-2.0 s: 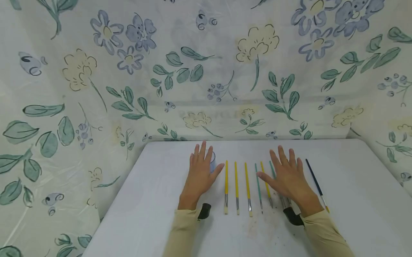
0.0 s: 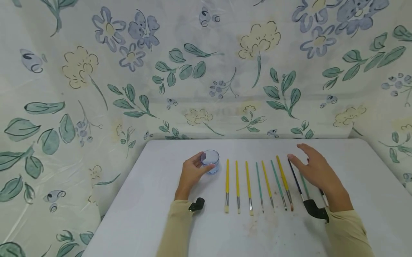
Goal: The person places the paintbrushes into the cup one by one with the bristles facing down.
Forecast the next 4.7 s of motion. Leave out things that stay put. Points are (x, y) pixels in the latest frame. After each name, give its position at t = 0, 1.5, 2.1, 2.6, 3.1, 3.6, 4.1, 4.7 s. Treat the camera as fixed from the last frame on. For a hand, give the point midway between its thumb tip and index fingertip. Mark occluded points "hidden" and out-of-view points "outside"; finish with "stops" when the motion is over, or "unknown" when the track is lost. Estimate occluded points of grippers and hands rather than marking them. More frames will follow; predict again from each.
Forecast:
dark blue paintbrush: (318, 183) (318, 183) (318, 187) (317, 188) (316, 182) (313, 180) (308, 173) (292, 162)
right hand: (281, 150) (306, 174) (306, 180) (304, 181) (303, 176) (302, 171) (298, 165) (283, 155)

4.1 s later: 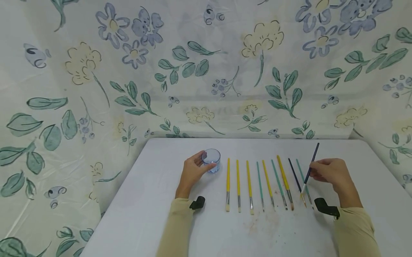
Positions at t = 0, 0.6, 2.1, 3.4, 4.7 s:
dark blue paintbrush: (310, 171) (294, 160) (243, 140) (224, 149) (219, 149)
right hand: (299, 164) (285, 153) (235, 137) (215, 147) (236, 146)

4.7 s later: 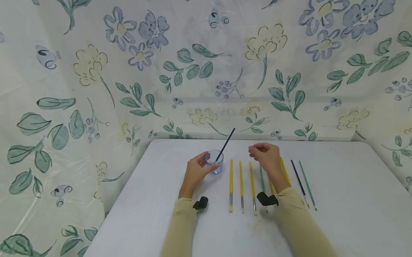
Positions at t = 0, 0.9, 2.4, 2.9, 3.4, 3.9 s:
right hand: (239, 147) (291, 154) (294, 175) (295, 177) stops

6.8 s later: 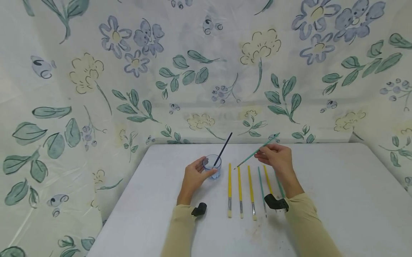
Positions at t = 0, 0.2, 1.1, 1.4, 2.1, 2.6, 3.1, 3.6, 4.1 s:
teal paintbrush: (256, 151) (251, 149) (237, 144) (233, 147) (225, 153) stops
right hand: (249, 148) (245, 145) (226, 144) (222, 146) (216, 150) (217, 151) (227, 147) (257, 145) (278, 151)

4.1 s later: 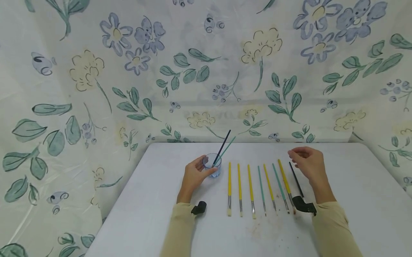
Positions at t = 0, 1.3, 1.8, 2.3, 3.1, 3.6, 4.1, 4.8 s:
thin dark navy paintbrush: (299, 186) (299, 186) (299, 185) (298, 186) (298, 183) (298, 180) (291, 169) (274, 160)
right hand: (278, 150) (284, 170) (285, 176) (284, 180) (286, 178) (287, 172) (282, 160) (265, 154)

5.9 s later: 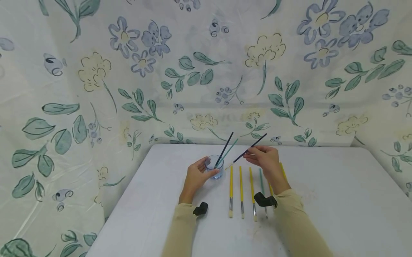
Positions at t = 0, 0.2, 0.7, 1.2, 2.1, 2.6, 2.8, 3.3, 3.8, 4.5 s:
thin dark navy paintbrush: (247, 151) (242, 150) (234, 150) (230, 154) (224, 156) stops
right hand: (238, 148) (234, 146) (228, 146) (223, 150) (236, 151) (263, 154) (270, 157) (278, 168) (279, 176) (276, 183)

